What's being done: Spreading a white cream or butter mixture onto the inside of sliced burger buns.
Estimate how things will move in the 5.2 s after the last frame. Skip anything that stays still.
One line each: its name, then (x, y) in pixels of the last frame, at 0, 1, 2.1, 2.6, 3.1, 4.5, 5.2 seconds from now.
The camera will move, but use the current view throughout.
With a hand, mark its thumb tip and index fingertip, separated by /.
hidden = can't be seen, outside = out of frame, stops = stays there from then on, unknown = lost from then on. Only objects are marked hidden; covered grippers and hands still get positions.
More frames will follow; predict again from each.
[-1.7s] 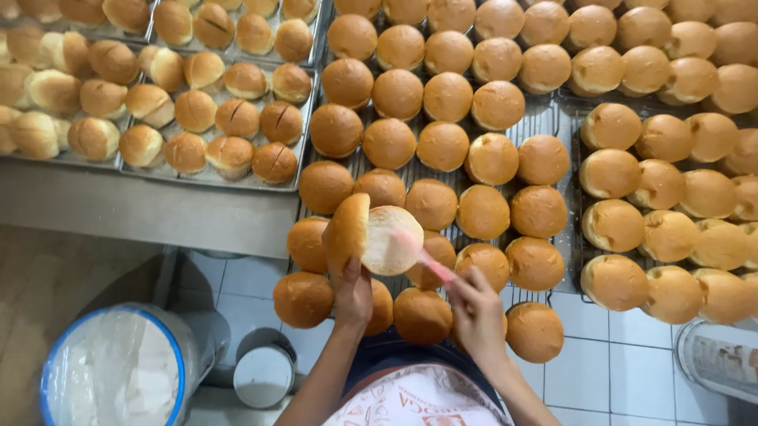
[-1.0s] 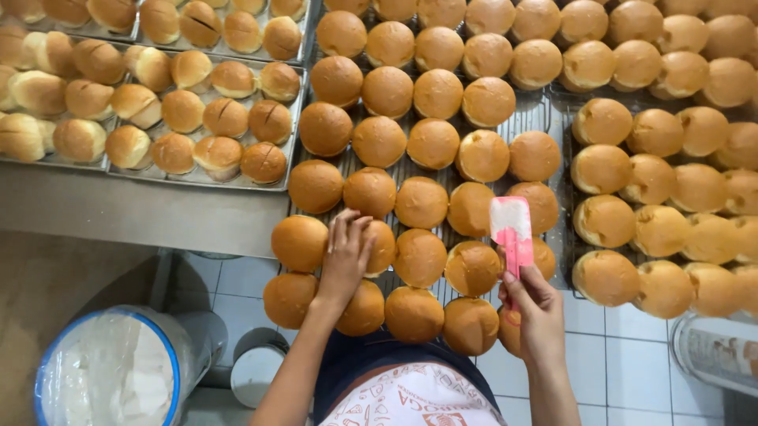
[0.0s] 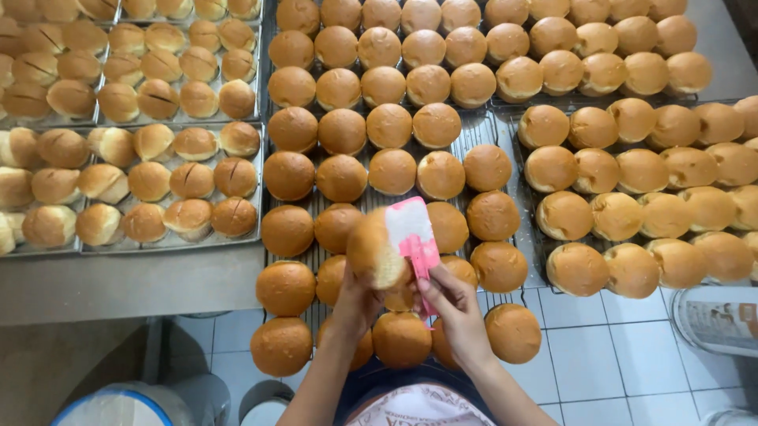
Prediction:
pink spatula: (418, 251) (409, 292) (396, 286) (490, 261) (480, 258) (430, 287) (436, 268)
sliced burger bun: (381, 248) (385, 257) (371, 245) (397, 215) stops
sliced burger bun: (399, 296) (399, 296) (399, 296) (399, 296) (399, 296) (387, 264) (384, 264)
left hand: (370, 276)/(373, 239) (374, 294)/(348, 252) (363, 269)/(347, 240) (408, 208)/(397, 189) (413, 294)/(389, 239) (373, 302)/(344, 262) (361, 299)/(340, 260)
right hand: (427, 285)/(416, 273) (442, 317)/(437, 309) (437, 309)/(423, 287) (490, 292)/(483, 276) (482, 290)/(475, 272) (452, 325)/(447, 317) (455, 314)/(442, 285)

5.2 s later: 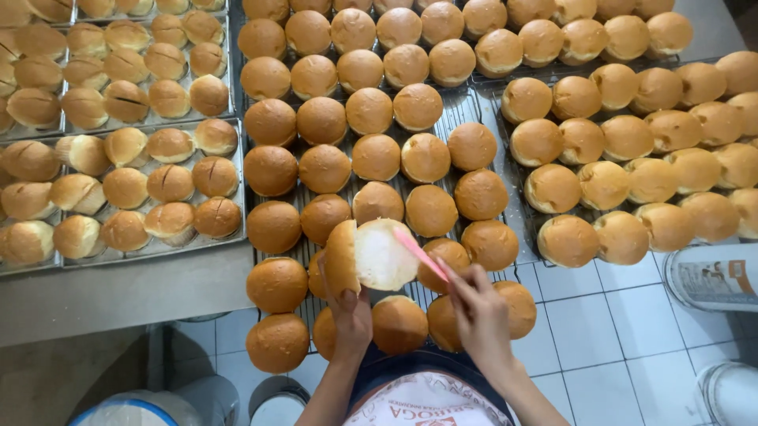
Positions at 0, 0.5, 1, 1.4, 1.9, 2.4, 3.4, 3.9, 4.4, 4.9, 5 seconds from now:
pink spatula: (423, 256) (396, 285) (398, 278) (444, 239) (465, 215) (474, 224) (458, 225) (430, 225) (311, 292) (190, 390) (189, 384)
sliced burger bun: (320, 276) (320, 276) (320, 276) (320, 276) (320, 276) (320, 276) (303, 257) (312, 256) stops
sliced burger bun: (370, 256) (365, 249) (361, 254) (361, 265) (387, 272) (354, 258) stops
sliced burger bun: (332, 333) (332, 333) (332, 333) (332, 333) (332, 333) (332, 333) (332, 333) (302, 326) (211, 374) outside outside
left hand: (349, 293)/(326, 254) (340, 273)/(338, 248) (335, 277)/(340, 252) (359, 267)/(356, 242) (400, 258)/(385, 235) (331, 268)/(299, 251) (307, 256)/(279, 233) (330, 322)/(278, 284) (206, 383)/(214, 344) outside outside
right hand: (445, 300)/(430, 271) (436, 319)/(414, 286) (436, 316)/(408, 285) (445, 276)/(439, 258) (463, 249)/(461, 228) (482, 259)/(473, 247) (470, 258)/(460, 246) (446, 260)/(438, 254) (340, 317)/(327, 321) (221, 408)/(204, 407) (216, 404)/(204, 402)

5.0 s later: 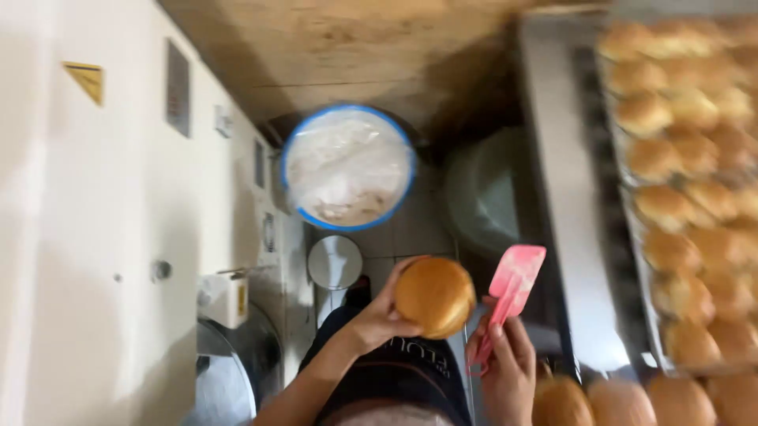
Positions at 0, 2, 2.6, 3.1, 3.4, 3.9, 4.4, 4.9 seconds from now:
pink spatula: (510, 293) (326, 223) (340, 235) (500, 312) (553, 408) outside outside outside
sliced burger bun: (434, 296) hidden (264, 220) (493, 271) (615, 385) outside outside outside
right hand: (495, 323)/(485, 302) (338, 225)/(341, 224) (363, 247)/(359, 241) (511, 350)/(511, 342) outside outside outside outside

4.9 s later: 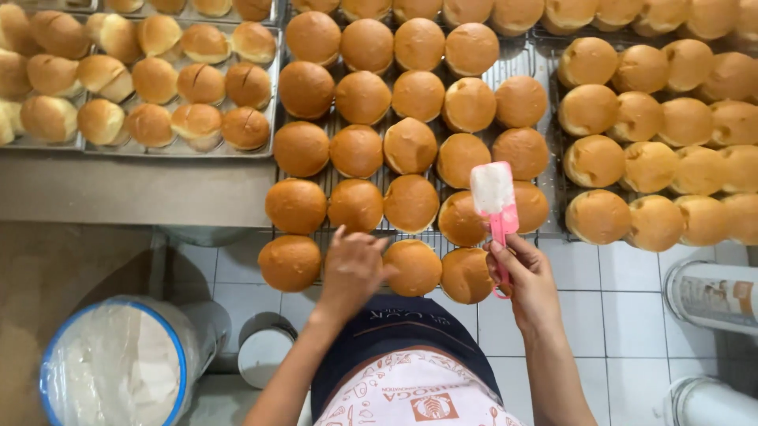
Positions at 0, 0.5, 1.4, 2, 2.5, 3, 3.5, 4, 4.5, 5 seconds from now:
pink spatula: (497, 213) (465, 221) (402, 255) (439, 232) (415, 263) (533, 227) (520, 234) (452, 216) (503, 218) (558, 238)
sliced burger bun: (411, 202) (411, 202) (411, 202) (411, 202) (411, 202) (411, 202) (419, 198) (400, 205) (403, 201) (445, 197)
sliced burger bun: (412, 267) (383, 233) (378, 220) (384, 232) (368, 210) (422, 265) stops
left hand: (386, 261)/(376, 234) (394, 247)/(368, 207) (361, 254)/(354, 218) (368, 274)/(345, 216) (381, 251)/(356, 206) (433, 258)/(406, 229) (435, 221)/(405, 170) (372, 234)/(376, 194) (370, 219)/(358, 179) (442, 198)/(421, 174)
right hand: (496, 244)/(486, 242) (471, 256)/(460, 251) (441, 279)/(426, 257) (451, 271)/(442, 259) (451, 289)/(446, 286) (525, 257)/(517, 247) (514, 264)/(506, 247) (453, 253)/(442, 253) (499, 251)/(492, 251) (550, 267)/(540, 266)

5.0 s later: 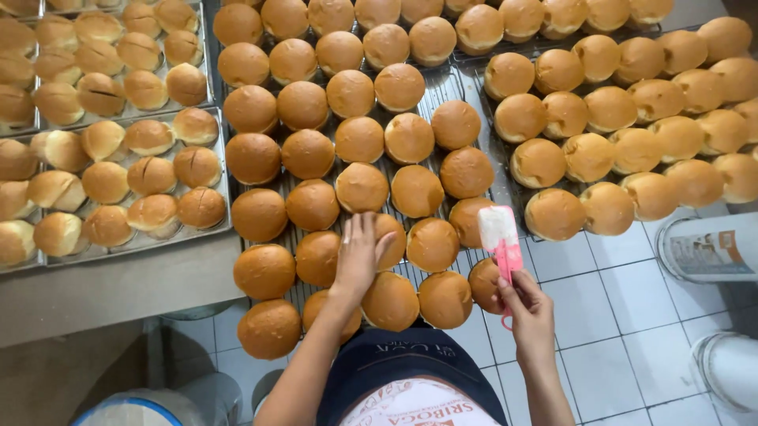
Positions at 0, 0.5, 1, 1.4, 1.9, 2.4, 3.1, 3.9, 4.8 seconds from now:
pink spatula: (503, 251) (524, 256) (530, 259) (531, 262) (555, 275) (488, 231) (471, 240) (452, 232) (535, 226)
sliced burger bun: (417, 191) (417, 191) (417, 191) (417, 191) (417, 191) (420, 211) (428, 238) (419, 233) (429, 182)
left hand: (393, 232)/(370, 212) (378, 187)/(342, 150) (373, 200)/(361, 160) (411, 188)/(387, 152) (431, 187)/(403, 150) (458, 228)/(415, 192) (409, 264)/(380, 231) (394, 267)/(365, 227) (414, 170)/(387, 155)
right hand: (501, 281)/(494, 281) (522, 286)/(514, 281) (528, 289)/(520, 284) (529, 293)/(520, 286) (552, 306)/(544, 294) (501, 268)/(487, 264) (498, 271)/(490, 248) (477, 271)/(465, 250) (531, 258)/(526, 243)

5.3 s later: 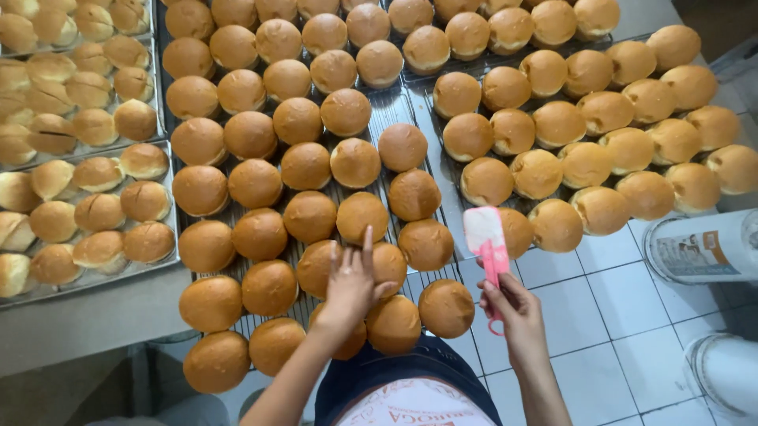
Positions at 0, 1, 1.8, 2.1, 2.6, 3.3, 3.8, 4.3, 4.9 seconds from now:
pink spatula: (489, 251) (410, 259) (410, 263) (419, 266) (383, 303) (488, 253) (450, 256) (408, 264) (405, 302)
sliced burger bun: (383, 267) (363, 255) (371, 267) (361, 258) (342, 252) (369, 261) (369, 261) hidden hidden
sliced burger bun: (393, 324) (393, 324) (393, 324) (393, 324) (393, 324) (393, 324) (354, 303) (349, 261) (360, 268)
left hand: (395, 280)/(361, 230) (346, 290)/(343, 248) (355, 310)/(340, 253) (343, 297)/(340, 264) (334, 275)/(324, 244) (381, 280)/(358, 257) (375, 323)/(340, 281) (325, 286)/(336, 251) (351, 301)/(325, 268)
right hand: (487, 286)/(482, 270) (447, 297)/(430, 262) (443, 302)/(427, 271) (436, 307)/(427, 292) (436, 315)/(417, 296) (486, 289)/(480, 267) (457, 294)/(448, 284) (422, 300)/(415, 302) (435, 326)/(425, 309)

